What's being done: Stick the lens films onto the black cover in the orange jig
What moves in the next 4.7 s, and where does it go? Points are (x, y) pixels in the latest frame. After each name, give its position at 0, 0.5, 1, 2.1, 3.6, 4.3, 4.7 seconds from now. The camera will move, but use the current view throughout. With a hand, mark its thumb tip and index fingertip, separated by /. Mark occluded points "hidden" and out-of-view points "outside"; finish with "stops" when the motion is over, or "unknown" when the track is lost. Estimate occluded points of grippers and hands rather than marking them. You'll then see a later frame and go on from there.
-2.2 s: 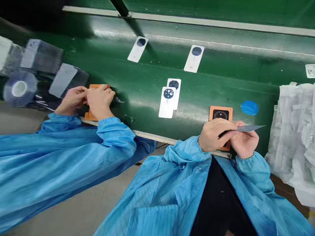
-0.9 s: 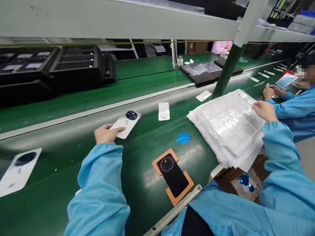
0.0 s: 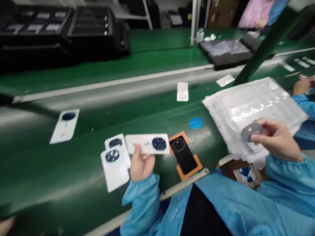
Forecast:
white phone back cover: (147, 144) (147, 150) (144, 151) (166, 155) (168, 145) (160, 147) (179, 154)
round lens film: (215, 126) (178, 143) (178, 144) hidden (173, 148) (173, 148) hidden
left hand: (136, 144)/(133, 136) (130, 152)/(132, 145) (136, 153)/(132, 146) (180, 157)/(178, 153) (173, 155)/(176, 140) (157, 154)/(161, 144) (179, 162)/(185, 151)

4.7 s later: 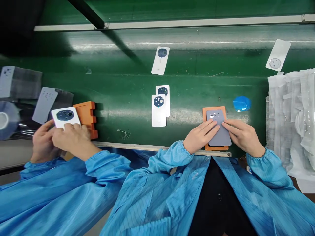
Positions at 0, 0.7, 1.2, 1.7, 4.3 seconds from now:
white phone back cover: (218, 128) (216, 129) (216, 129) (233, 125) (277, 60)
white phone back cover: (160, 60) (160, 60) (160, 60) (160, 60) (182, 115)
left hand: (210, 134)/(221, 127) (208, 126)/(214, 122) (208, 134)/(213, 127) (214, 126)/(212, 115) (176, 100)/(177, 102)
right hand: (228, 129)/(220, 125) (222, 127)/(214, 116) (225, 133)/(216, 122) (235, 128)/(233, 125) outside

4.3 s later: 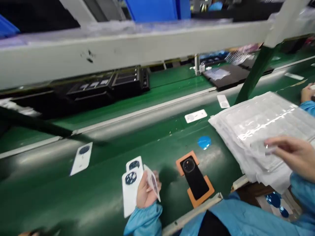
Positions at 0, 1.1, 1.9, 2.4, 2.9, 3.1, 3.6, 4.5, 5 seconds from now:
white phone back cover: (152, 182) (159, 181) (159, 177) (158, 177) (171, 171) (169, 171) (168, 171) (176, 172) (176, 172)
round lens film: (261, 147) (189, 165) (190, 164) (189, 164) hidden hidden hidden (185, 168) (185, 168)
left hand: (149, 167)/(152, 168) (159, 180)/(161, 175) (160, 176)/(158, 170) (160, 177)/(158, 171) (175, 173)/(178, 165) (171, 173)/(174, 163) (170, 174)/(172, 164) (182, 174)/(183, 164) (182, 174)/(184, 164)
right hand: (262, 147)/(260, 140) (192, 161)/(193, 158) (192, 169)/(188, 164) (193, 171)/(190, 168) (183, 167)/(181, 166) (181, 173)/(176, 164) (182, 173)/(179, 172) (185, 163)/(182, 165) (185, 164)/(182, 165)

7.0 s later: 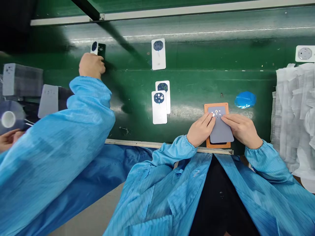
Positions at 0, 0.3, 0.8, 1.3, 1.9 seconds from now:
white phone back cover: (220, 125) (219, 127) (218, 126) (219, 126) (242, 128)
left hand: (210, 125)/(216, 118) (210, 124)/(214, 119) (210, 130)/(213, 126) (210, 130)/(215, 118) (237, 137)/(233, 134)
right hand: (229, 122)/(220, 120) (226, 123)/(216, 115) (227, 130)/(218, 118) (226, 132)/(217, 124) (250, 124)/(249, 121)

